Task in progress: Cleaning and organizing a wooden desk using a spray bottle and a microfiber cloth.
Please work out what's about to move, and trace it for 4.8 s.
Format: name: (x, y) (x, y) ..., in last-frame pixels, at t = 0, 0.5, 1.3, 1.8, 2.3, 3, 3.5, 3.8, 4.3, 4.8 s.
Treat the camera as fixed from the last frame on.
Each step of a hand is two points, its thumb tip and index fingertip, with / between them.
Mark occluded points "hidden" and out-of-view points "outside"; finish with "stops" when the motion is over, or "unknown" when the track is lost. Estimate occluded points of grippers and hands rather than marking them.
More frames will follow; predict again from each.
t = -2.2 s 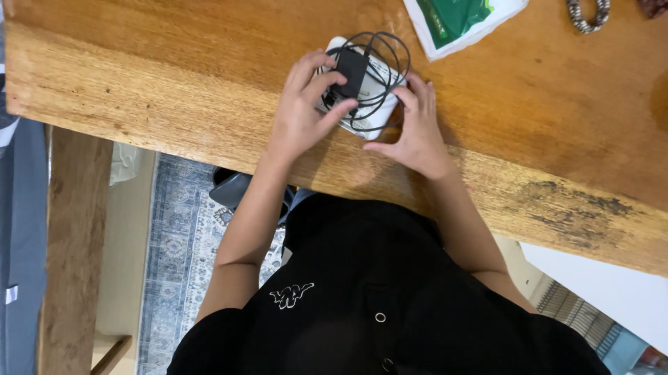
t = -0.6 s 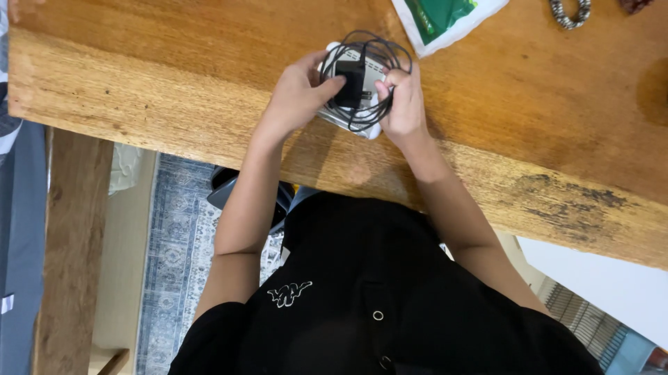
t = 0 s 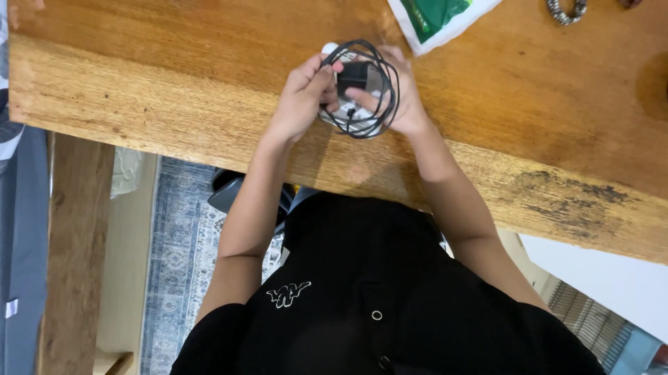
black power adapter with cable: (355, 81) (385, 56) (366, 104) (360, 108) (360, 77) (359, 58) (358, 49) (363, 57) (354, 56) (345, 55)
left hand: (330, 68)/(342, 72) (344, 82)/(355, 89) (345, 98)/(356, 100) (342, 80)/(359, 76) (350, 81)/(361, 50) (329, 63)/(340, 50) (322, 66)/(340, 57) (320, 76)/(334, 66) (332, 79)/(306, 42) (341, 57)/(316, 35)
right hand: (345, 95)/(352, 63) (412, 4)/outside (363, 93)/(350, 60) (347, 125)/(364, 61) (358, 97)/(374, 65) (381, 62)/(378, 32) (392, 59)/(389, 36) (391, 65)/(392, 42) (387, 59)/(376, 34) (359, 74)/(350, 52)

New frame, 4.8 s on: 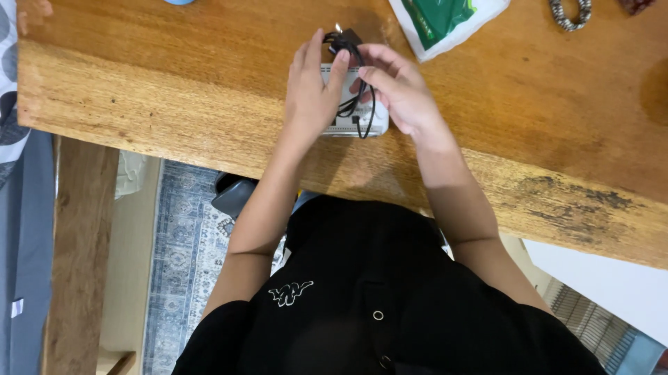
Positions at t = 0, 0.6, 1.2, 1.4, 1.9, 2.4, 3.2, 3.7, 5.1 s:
white router box: (353, 102) (341, 107) (347, 101) (350, 98) (353, 101) (356, 101) (338, 101) (362, 126) (362, 126)
black power adapter with cable: (347, 54) (335, 62) (349, 84) (354, 89) (349, 90) (349, 92) (329, 96) (356, 120) (356, 120)
pink spray bottle: (179, 2) (179, 2) (179, 2) (179, 2) (179, 2) (179, 2) (179, 2) (218, 12) (315, 88)
left hand: (343, 56)/(317, 34) (309, 56)/(315, 39) (335, 87)/(343, 57) (340, 92)/(344, 59) (336, 101)/(309, 61) (335, 109)/(312, 63) (239, 78)/(195, 44) outside (333, 35)/outside
right hand: (361, 74)/(352, 52) (338, 113)/(321, 93) (364, 147)/(382, 88) (356, 153)/(366, 103) (388, 120)/(402, 70) (347, 142)/(369, 102) (333, 155)/(358, 92) (281, 29)/outside outside

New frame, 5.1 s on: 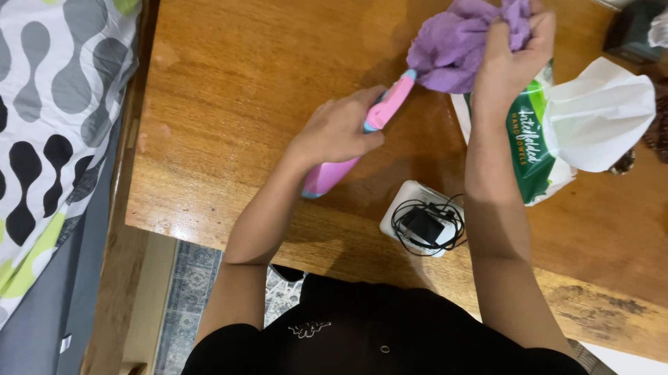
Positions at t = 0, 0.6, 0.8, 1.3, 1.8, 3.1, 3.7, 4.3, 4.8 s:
pink spray bottle: (347, 154) (287, 173) (281, 177) (286, 187) (287, 181) (285, 157) (291, 154) (292, 153) (291, 159)
purple microfiber cloth: (461, 44) (395, 36) (363, 36) (316, 28) outside (252, 40) (229, 17) (227, 3) outside
left hand: (373, 137)/(384, 96) (284, 140)/(267, 103) (271, 149)/(252, 111) (268, 148)/(241, 111) (268, 138)/(241, 91) (251, 111)/(230, 70) (249, 103)/(219, 61) (251, 102)/(222, 61) (243, 111)/(212, 78)
right hand: (502, 26)/(514, 41) (355, 67)/(368, 19) (335, 86)/(329, 49) (296, 36)/(302, 9) outside (253, 61)/(225, 29) (222, 42)/(197, 16) (227, 37)/(202, 2) outside

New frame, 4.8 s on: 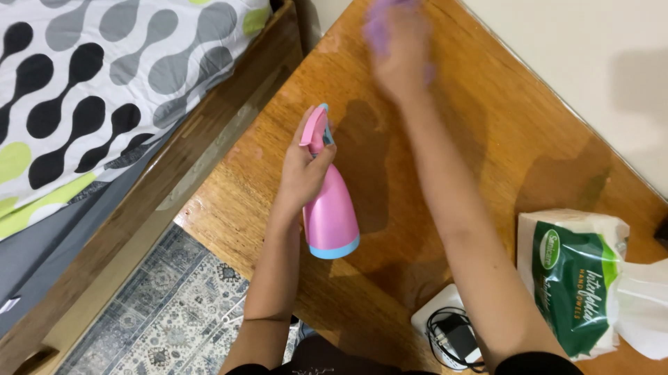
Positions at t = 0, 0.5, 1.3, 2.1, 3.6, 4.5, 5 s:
pink spray bottle: (329, 196) (328, 210) (296, 268) (328, 294) (328, 325) (325, 313) (327, 341)
purple microfiber cloth: (391, 29) (439, 43) (359, 143) (419, 197) (355, 221) (382, 194) (411, 183)
left hand: (330, 149)/(319, 111) (332, 163)/(321, 126) (284, 223)/(256, 188) (359, 263)/(369, 217) (331, 282)/(307, 238) (304, 272)/(267, 243) (342, 307)/(325, 257)
right hand: (374, 38)/(375, 15) (426, 59)/(423, 32) (356, 162)/(353, 140) (418, 214)/(418, 193) (354, 249)/(347, 213) (392, 213)/(376, 186) (416, 203)/(410, 171)

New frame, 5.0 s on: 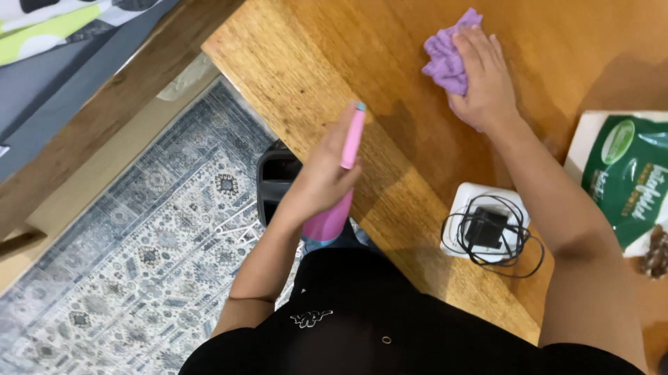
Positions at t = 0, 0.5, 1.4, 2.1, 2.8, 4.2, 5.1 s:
pink spray bottle: (336, 193) (332, 211) (294, 171) (289, 151) (287, 153) (271, 139) (254, 134)
purple microfiber cloth: (451, 54) (500, 78) hidden (312, 22) (301, 45) (286, 59) (245, 54)
left hand: (355, 166)/(350, 104) (370, 198)/(397, 147) (306, 150)/(285, 93) (297, 138)/(270, 80) (294, 136)/(263, 81) (282, 140)/(251, 82) (264, 130)/(229, 78)
right hand: (449, 82)/(454, 36) (496, 93)/(536, 55) unknown

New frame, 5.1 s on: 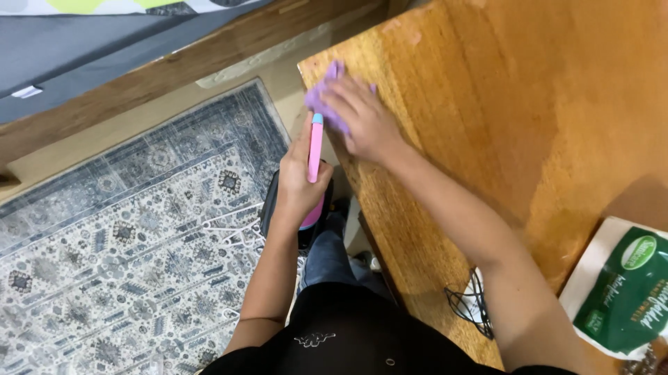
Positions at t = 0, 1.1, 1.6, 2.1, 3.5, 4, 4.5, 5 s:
pink spray bottle: (314, 169) (336, 186) (345, 211) (342, 235) (399, 243) (404, 264) (419, 259) (427, 206)
purple microfiber cloth: (331, 96) (407, 80) (427, 102) (442, 171) (452, 196) (464, 176) (512, 170) (515, 188)
left hand: (323, 167)/(311, 114) (351, 191)/(360, 140) (358, 218)/(373, 173) (352, 242)/(369, 203) (399, 253)/(437, 217) (417, 264)/(457, 242) (429, 258)/(472, 241) (446, 199)/(474, 178)
right hand: (333, 106)/(321, 91) (400, 102)/(406, 68) (412, 128)/(430, 94) (430, 178)/(455, 157) (427, 218)/(451, 181) (449, 184)/(462, 158) (490, 193)/(521, 168) (504, 209)/(532, 189)

